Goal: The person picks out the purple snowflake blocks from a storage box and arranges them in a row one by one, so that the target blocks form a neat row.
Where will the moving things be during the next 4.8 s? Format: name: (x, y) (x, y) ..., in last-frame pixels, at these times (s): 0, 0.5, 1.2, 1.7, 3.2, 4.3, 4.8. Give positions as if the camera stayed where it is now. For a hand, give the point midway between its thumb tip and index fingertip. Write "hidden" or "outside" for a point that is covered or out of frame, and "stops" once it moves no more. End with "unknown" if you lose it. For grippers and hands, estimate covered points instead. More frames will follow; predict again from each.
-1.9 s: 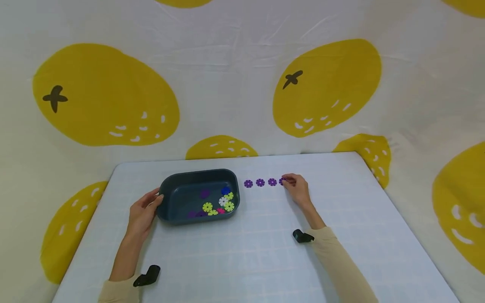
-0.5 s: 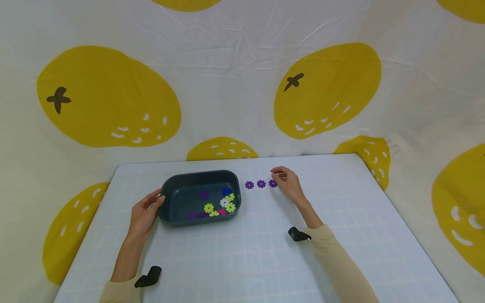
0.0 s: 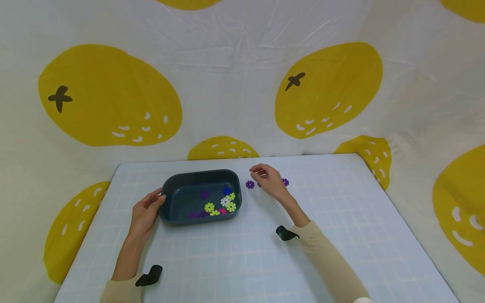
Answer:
purple snowflake block: (203, 215) (203, 215) (203, 215) (203, 215) (204, 204) (209, 195) (219, 187)
right hand: (250, 173) (230, 179) (208, 196) (200, 207) (202, 203) (209, 193) (218, 188)

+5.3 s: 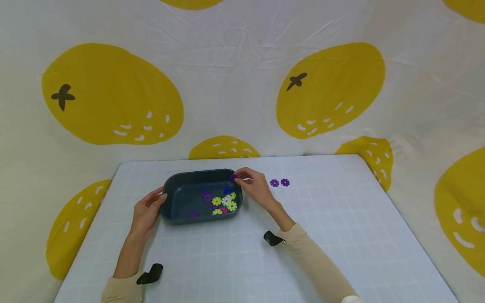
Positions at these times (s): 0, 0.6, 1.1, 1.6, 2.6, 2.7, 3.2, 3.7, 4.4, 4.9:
purple snowflake block: (234, 178) (254, 173) (273, 172) (286, 173) (295, 181) stops
right hand: (234, 178) (256, 174) (275, 172) (289, 173) (297, 180) (298, 181) (299, 181) (301, 178) (284, 170) (266, 165)

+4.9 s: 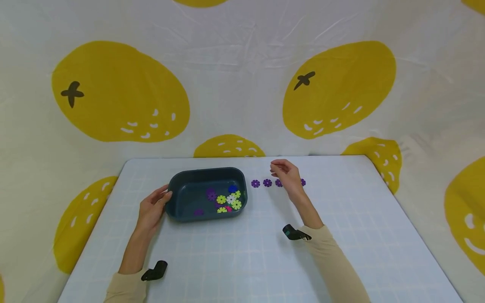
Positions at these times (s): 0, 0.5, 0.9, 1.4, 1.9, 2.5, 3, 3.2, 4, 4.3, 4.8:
purple snowflake block: (212, 196) (212, 196) (212, 196) (212, 196) (212, 196) (212, 196) (213, 198) (211, 199) (216, 179) (221, 173) (239, 169)
right hand: (271, 165) (249, 167) (233, 173) (220, 181) (210, 189) (209, 198) (208, 201) (208, 200) (212, 181) (220, 174) (240, 168)

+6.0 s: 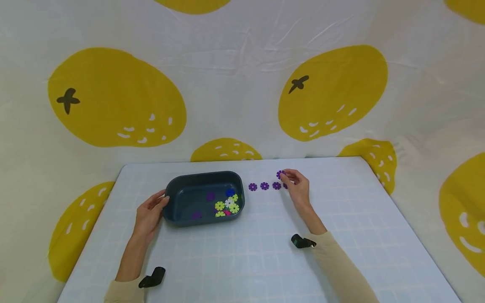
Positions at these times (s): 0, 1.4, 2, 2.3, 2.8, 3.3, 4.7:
purple snowflake block: (280, 174) (310, 184) stops
right hand: (283, 173) (313, 182) (314, 181) (309, 178) (294, 175) (270, 172) (213, 197)

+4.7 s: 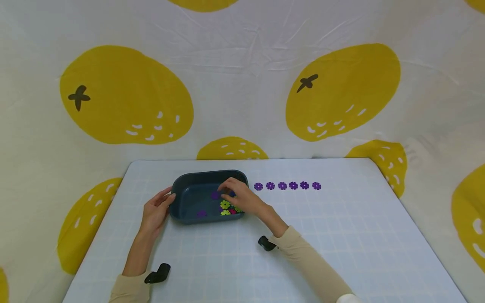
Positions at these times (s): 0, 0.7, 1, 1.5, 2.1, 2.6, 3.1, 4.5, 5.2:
purple snowflake block: hidden hidden hidden hidden hidden (221, 205) (222, 200) (265, 179) (293, 178)
right hand: (219, 195) (215, 208) (216, 209) (217, 210) (220, 212) (217, 209) (218, 203) (265, 177) (295, 177)

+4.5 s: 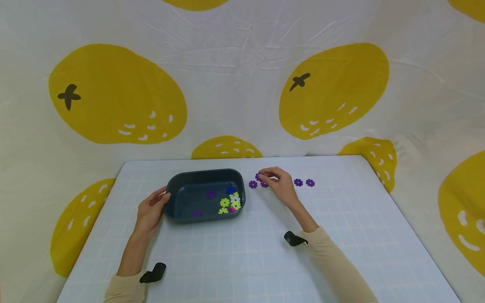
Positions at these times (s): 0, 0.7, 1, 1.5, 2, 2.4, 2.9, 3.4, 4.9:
purple snowflake block: (259, 177) (287, 176) (300, 176) (316, 179) (324, 182) stops
right hand: (259, 175) (289, 174) (302, 175) (319, 176) (328, 179) (326, 179) (324, 180) (326, 181) (276, 169)

